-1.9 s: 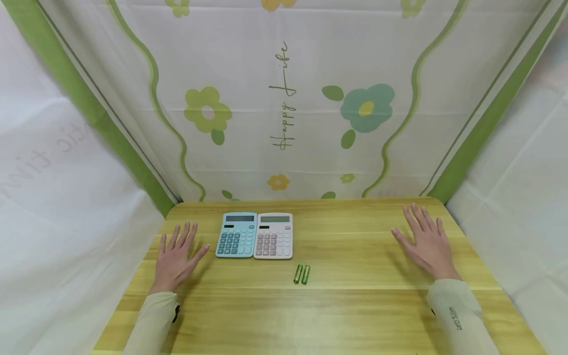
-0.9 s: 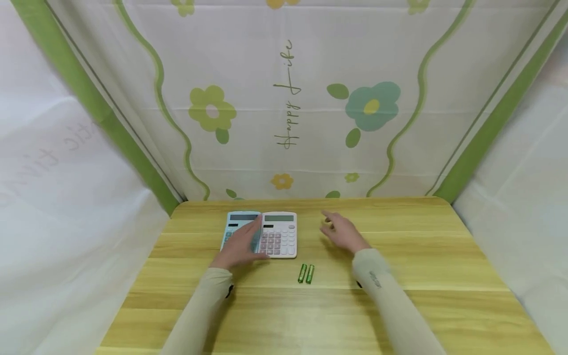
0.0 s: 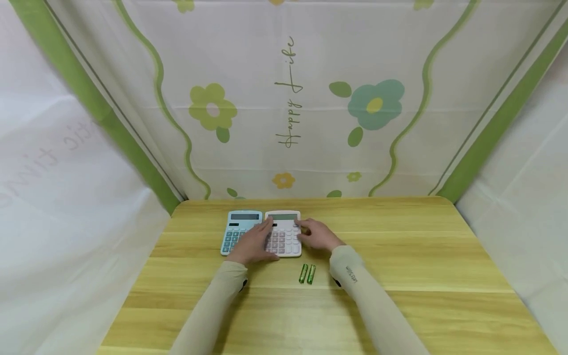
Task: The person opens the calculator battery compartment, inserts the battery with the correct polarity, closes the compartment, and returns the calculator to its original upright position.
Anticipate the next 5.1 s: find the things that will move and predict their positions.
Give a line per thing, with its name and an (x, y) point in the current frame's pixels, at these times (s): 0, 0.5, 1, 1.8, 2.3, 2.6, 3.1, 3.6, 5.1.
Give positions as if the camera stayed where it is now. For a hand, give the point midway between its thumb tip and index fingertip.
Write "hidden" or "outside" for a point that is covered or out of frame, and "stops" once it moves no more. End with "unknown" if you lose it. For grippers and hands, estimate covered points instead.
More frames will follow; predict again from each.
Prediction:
pale pink calculator: (283, 234) (303, 233) (321, 235) (324, 235) (324, 236) (324, 236) (325, 235) stops
left hand: (275, 240) (295, 240) (311, 242) (309, 244) (308, 244) (309, 243) (310, 243) (309, 242) (314, 238)
right hand: (296, 230) (317, 228) (336, 230) (341, 229) (340, 234) stops

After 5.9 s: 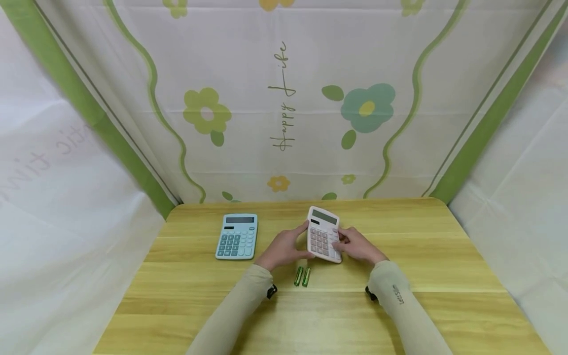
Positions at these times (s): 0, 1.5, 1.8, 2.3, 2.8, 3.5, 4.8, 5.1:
pale pink calculator: (325, 235) (327, 234) (329, 234) (331, 234) (332, 234) (335, 234) (338, 235) (340, 235)
left hand: (312, 239) (320, 235) (323, 234) (327, 232) (330, 231) (334, 232) (338, 231) (338, 231)
right hand: (333, 240) (335, 245) (334, 245) (333, 243) (334, 241) (342, 231) (339, 221) (340, 220)

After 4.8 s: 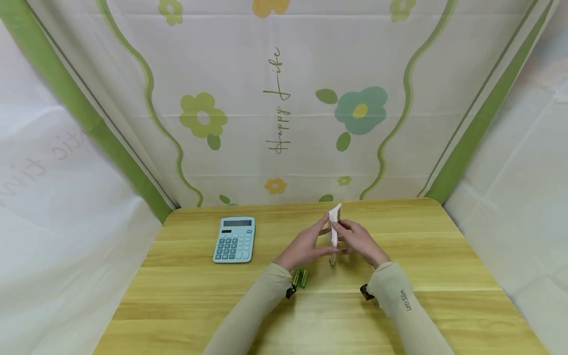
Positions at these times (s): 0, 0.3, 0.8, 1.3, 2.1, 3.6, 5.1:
left hand: (335, 231) (335, 232) (332, 238) (333, 242) (334, 245) stops
right hand: (335, 222) (337, 221) (339, 222) (340, 222) (342, 224) (349, 225) (358, 227)

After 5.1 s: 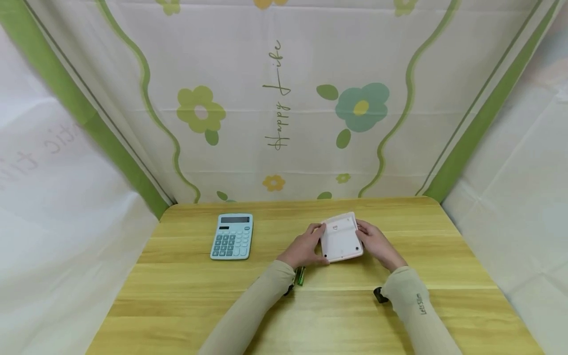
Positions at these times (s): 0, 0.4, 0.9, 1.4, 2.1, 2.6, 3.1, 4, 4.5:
right hand: (357, 225) (359, 227) (359, 229) (359, 230) (358, 235) (357, 235) (357, 236) (348, 229) (342, 230)

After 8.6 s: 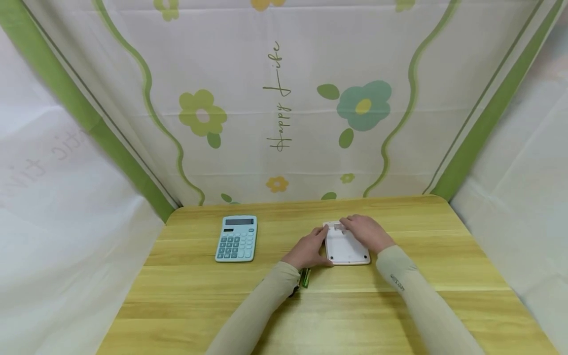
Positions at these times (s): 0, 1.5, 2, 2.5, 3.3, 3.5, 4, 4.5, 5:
small pale pink battery cover: (342, 224) (340, 224) (341, 223) (343, 223) (366, 217) (368, 217) (373, 220) (376, 226) (377, 229)
right hand: (347, 229) (344, 227) (343, 227) (347, 225) (367, 217) (371, 217) (378, 219) (380, 223) (382, 228)

